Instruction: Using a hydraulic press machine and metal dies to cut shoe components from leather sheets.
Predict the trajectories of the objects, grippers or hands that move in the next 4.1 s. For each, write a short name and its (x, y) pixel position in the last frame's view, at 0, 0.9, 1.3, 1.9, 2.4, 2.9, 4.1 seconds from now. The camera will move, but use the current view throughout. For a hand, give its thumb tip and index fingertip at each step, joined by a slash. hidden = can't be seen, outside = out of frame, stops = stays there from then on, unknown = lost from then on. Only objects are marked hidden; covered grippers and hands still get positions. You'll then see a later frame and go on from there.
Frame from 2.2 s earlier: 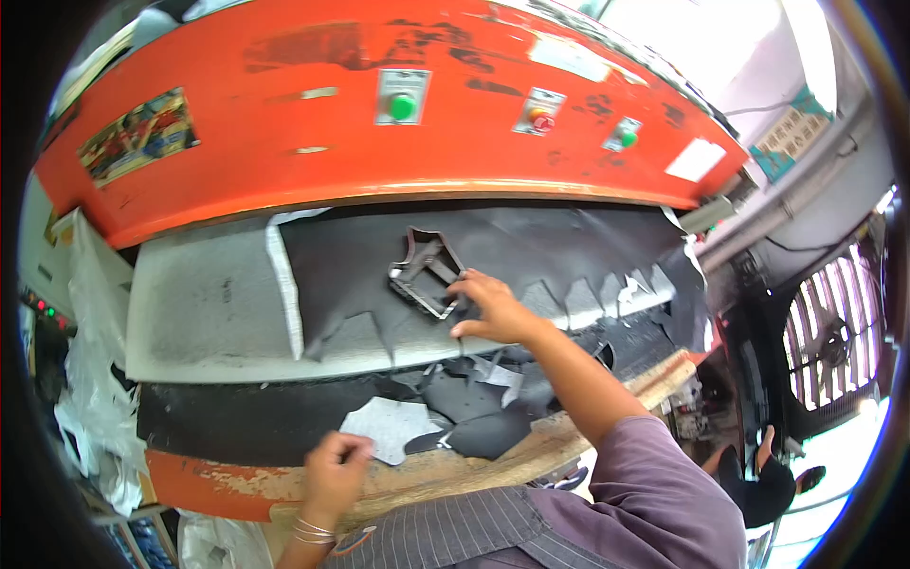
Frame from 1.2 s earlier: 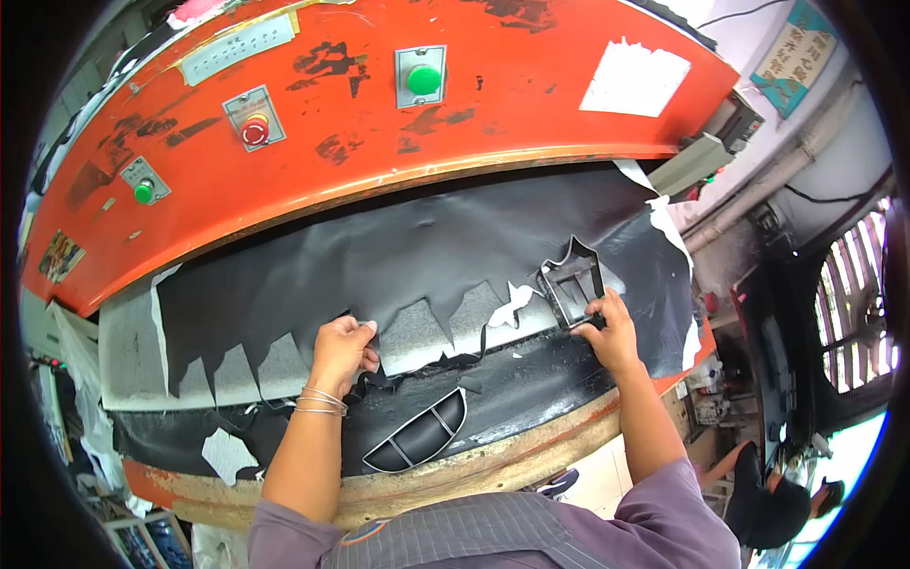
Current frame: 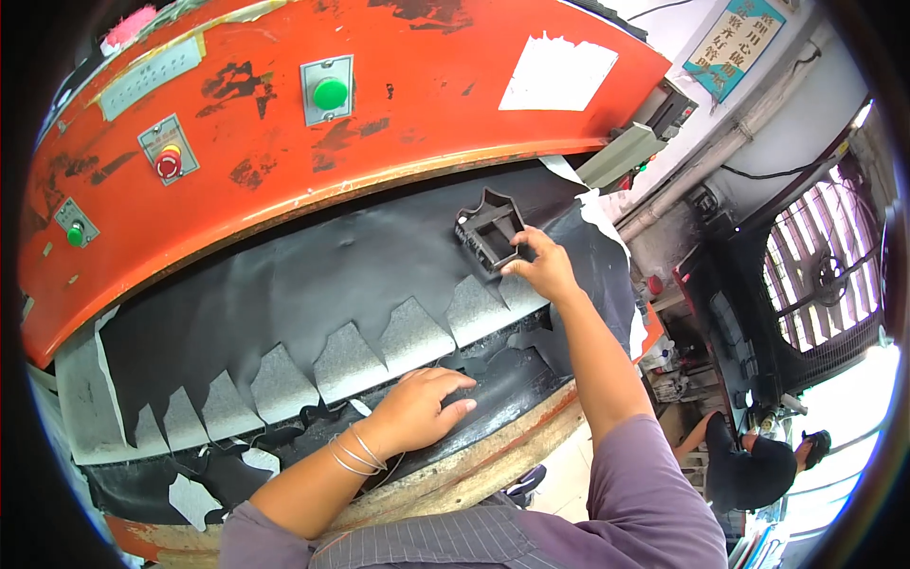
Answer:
angular steel cutting die: (492, 235) (475, 241) (474, 236) hidden hidden (489, 239) (443, 295)
sliding press table with wooden handle: (419, 491) (419, 491) (419, 491) (419, 491) (381, 475) (394, 493) (409, 519)
left hand: (470, 409)/(471, 386) (515, 315)/(495, 291) (511, 317)/(489, 290) unknown
right hand: (502, 273)/(514, 244) (510, 264)/(508, 242) (505, 260)/(504, 240) (388, 288)/(426, 234) (480, 492)/(479, 472) (485, 428)/(479, 391) (448, 334)/(444, 280)

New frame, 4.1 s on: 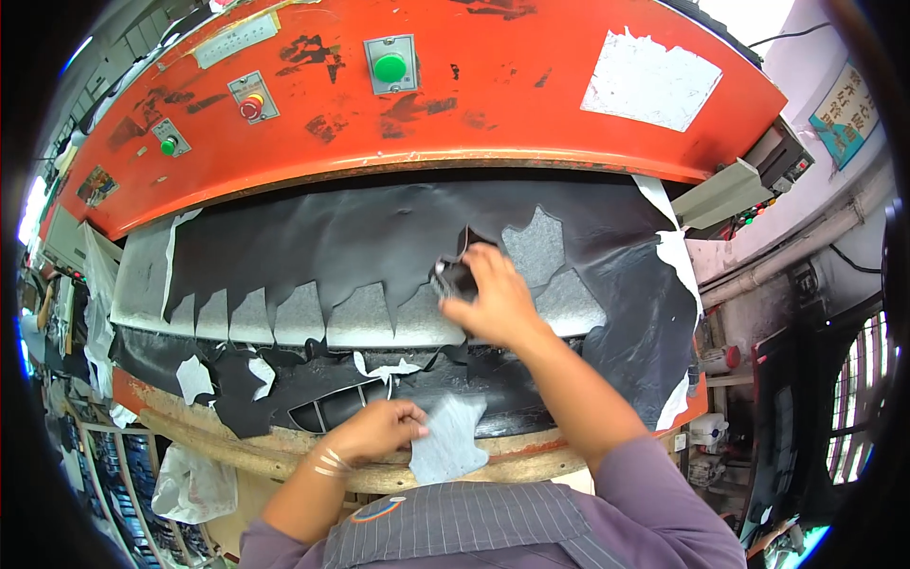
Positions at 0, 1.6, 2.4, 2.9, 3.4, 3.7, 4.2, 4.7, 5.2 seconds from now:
angular steel cutting die: (459, 270) (424, 283) (444, 257) (453, 245) (446, 317) (385, 369) (317, 343) (398, 235) (390, 236)
crescent-shaped steel cutting die: (338, 407) (338, 407) (338, 407) (336, 388) (316, 400) stops
pale grey cut leather piece: (449, 440) (375, 414) stops
pale grey cut leather piece: hidden hidden hidden hidden hidden hidden (281, 349) (252, 349) (252, 349)
sliding press table with wooden handle: (377, 475) (377, 475) (321, 412) (315, 445) stops
left hand: (432, 424)/(428, 402) (180, 255)/(164, 247) (327, 446)/(319, 431) (328, 410)/(319, 365) (418, 312)/(429, 263) (364, 366)/(385, 323) (288, 338)/(286, 339) (299, 304)/(276, 257) (346, 266)/(329, 212)
right hand: (450, 308)/(469, 258) (445, 286)/(473, 251) (390, 447)/(387, 423) (422, 287)/(466, 246) (448, 368)/(467, 282) (365, 418)/(376, 338) (306, 393)/(314, 322) (370, 249)/(423, 214) (415, 272)/(437, 215)

